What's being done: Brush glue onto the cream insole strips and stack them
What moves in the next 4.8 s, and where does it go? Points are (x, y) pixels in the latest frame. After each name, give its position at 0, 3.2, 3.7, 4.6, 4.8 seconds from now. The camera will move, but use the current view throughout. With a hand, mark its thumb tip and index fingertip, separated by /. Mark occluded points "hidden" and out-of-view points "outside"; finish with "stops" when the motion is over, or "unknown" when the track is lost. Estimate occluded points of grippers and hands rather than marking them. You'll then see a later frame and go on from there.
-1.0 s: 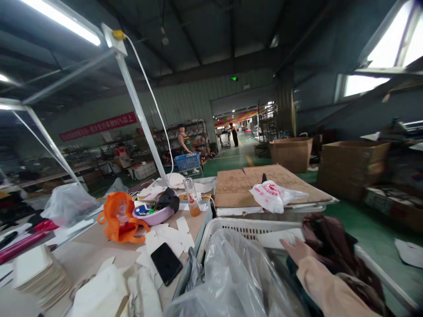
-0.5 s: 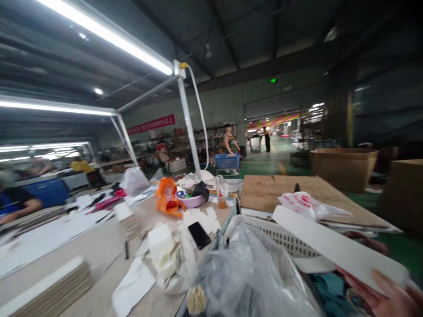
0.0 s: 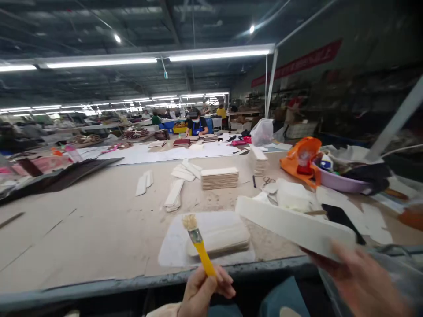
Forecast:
yellow-handled glue brush: (200, 249) (246, 218) (247, 217) (259, 218) (255, 219)
bundle of cream insole strips: (294, 228) (142, 241) (152, 233) stops
cream insole strip: hidden hidden (129, 243) (225, 242) (221, 242)
left hand: (215, 276)/(224, 283) (130, 242)/(127, 243) (126, 239)/(122, 241) (213, 252)/(213, 253) (198, 252)/(197, 253)
right hand: (329, 239)/(322, 230) (238, 220)/(240, 217) (240, 219)/(241, 218) (246, 220)/(253, 224) (244, 221)/(249, 225)

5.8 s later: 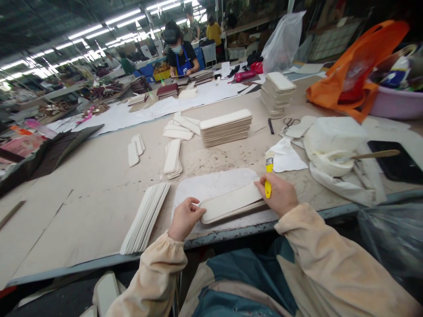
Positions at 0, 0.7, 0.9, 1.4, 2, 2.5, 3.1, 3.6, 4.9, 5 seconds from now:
yellow-handled glue brush: (268, 176) (240, 189) (231, 199) (277, 183) (280, 178) (293, 161) (292, 163) stops
cream insole strip: (231, 203) (230, 203) (231, 203) (231, 202) (233, 200) (250, 208) (258, 216) (259, 217) (261, 206) (263, 206)
beige rounded backing board: (231, 205) (231, 205) (231, 205) (231, 205) (235, 201) (256, 211) (264, 219) (265, 219) (267, 208) (269, 208)
left hand: (205, 209)/(199, 204) (207, 208)/(203, 203) (207, 208)/(204, 203) (206, 207)/(203, 201) (207, 205)/(206, 193) (242, 211)/(237, 212) (250, 219)/(245, 219) (251, 218)/(247, 220) (257, 228)/(255, 219) (258, 228)/(256, 220)
right hand: (256, 182)/(262, 185) (233, 204)/(236, 200) (222, 222)/(227, 207) (261, 193)/(266, 190) (265, 186)/(275, 187) (274, 170)/(288, 166) (275, 169)/(288, 168) (276, 168)/(288, 170) (273, 174)/(289, 169) (273, 173)/(290, 169)

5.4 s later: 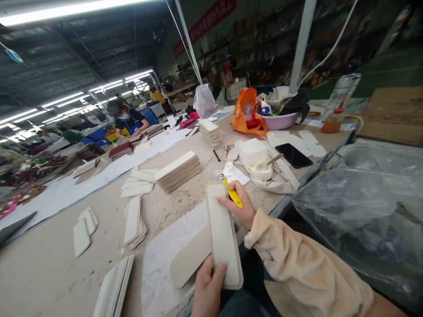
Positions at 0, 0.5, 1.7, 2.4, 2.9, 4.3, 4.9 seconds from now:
yellow-handled glue brush: (229, 188) (236, 185) hidden (227, 197) (222, 213) (217, 212) (225, 203)
cream insole strip: (224, 236) (229, 241) (228, 231) (191, 249) (179, 243) (167, 229) (183, 223)
beige rounded backing board: (224, 238) (229, 243) (229, 233) (191, 251) (180, 244) (167, 231) (183, 225)
left hand: (227, 261)/(226, 253) (230, 267)/(227, 256) (228, 279)/(225, 270) (166, 283)/(166, 273) (117, 259)/(126, 253) (159, 227)/(148, 218) (145, 229)/(141, 227)
right hand: (219, 199)/(231, 193) (225, 192)/(235, 186) unknown

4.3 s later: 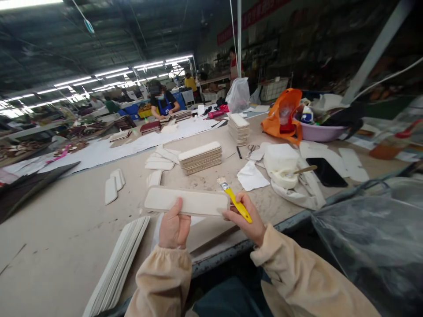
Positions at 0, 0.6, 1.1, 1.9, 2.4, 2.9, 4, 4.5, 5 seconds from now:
yellow-handled glue brush: (235, 200) (244, 195) (243, 190) (224, 135) (221, 138) (236, 149) (197, 227) (243, 202) (315, 168)
cream insole strip: (187, 201) (201, 201) (199, 200) (197, 150) stops
beige rounded backing board: (187, 203) (202, 202) (200, 201) (197, 152) stops
left hand: (180, 198)/(173, 188) (170, 195)/(167, 193) (164, 197)/(164, 203) (176, 154)/(175, 158) (181, 151)/(176, 155) (170, 177)/(171, 175) (190, 253)/(177, 225) (189, 250)/(180, 224) (188, 251)/(182, 228)
right hand: (225, 211)/(237, 203) (234, 199)/(244, 196) (233, 193)/(243, 191) (217, 139)/(222, 136) (215, 140)/(219, 136) (230, 151)/(233, 151) (194, 220)/(199, 226) (237, 198)/(241, 204) (314, 161)/(313, 169)

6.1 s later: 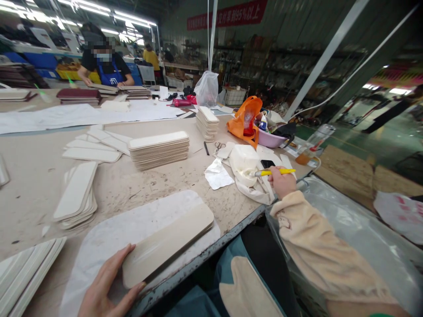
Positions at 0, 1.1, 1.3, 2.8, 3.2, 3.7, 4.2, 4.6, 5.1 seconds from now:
yellow-handled glue brush: hidden hidden (240, 204) hidden (162, 254) (193, 233) (226, 209) (226, 206) (208, 223)
left hand: (137, 281)/(130, 248) (139, 283)/(125, 248) (140, 287)/(117, 248) (139, 284)/(117, 246) (140, 288)/(116, 247) (139, 285)/(119, 246) (139, 282)/(121, 245) (138, 282)/(121, 246) (140, 289)/(118, 248)

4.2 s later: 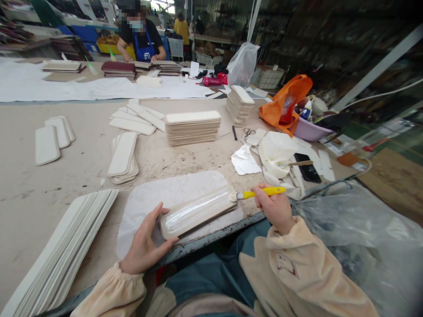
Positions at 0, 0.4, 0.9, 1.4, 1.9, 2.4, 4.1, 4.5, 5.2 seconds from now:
yellow-handled glue brush: (258, 193) (260, 189) (242, 201) (192, 216) (249, 192) (232, 204) (267, 192) (269, 194) (275, 201)
cream insole strip: hidden hidden hidden hidden hidden hidden (48, 251) (36, 251) (226, 249)
left hand: (174, 235)/(162, 204) (173, 236)/(162, 204) (175, 241)/(161, 205) (175, 241)/(160, 205) (174, 238)/(162, 205) (175, 238)/(163, 206) (52, 256)/(44, 261) (43, 258)/(28, 264) (214, 251)/(212, 257)
right hand: (255, 186)/(254, 194) (257, 183)/(254, 189) (239, 195)/(236, 198) (189, 208)/(192, 215) (245, 185)/(245, 194) (231, 196)/(229, 201) (272, 189)/(267, 196) unknown

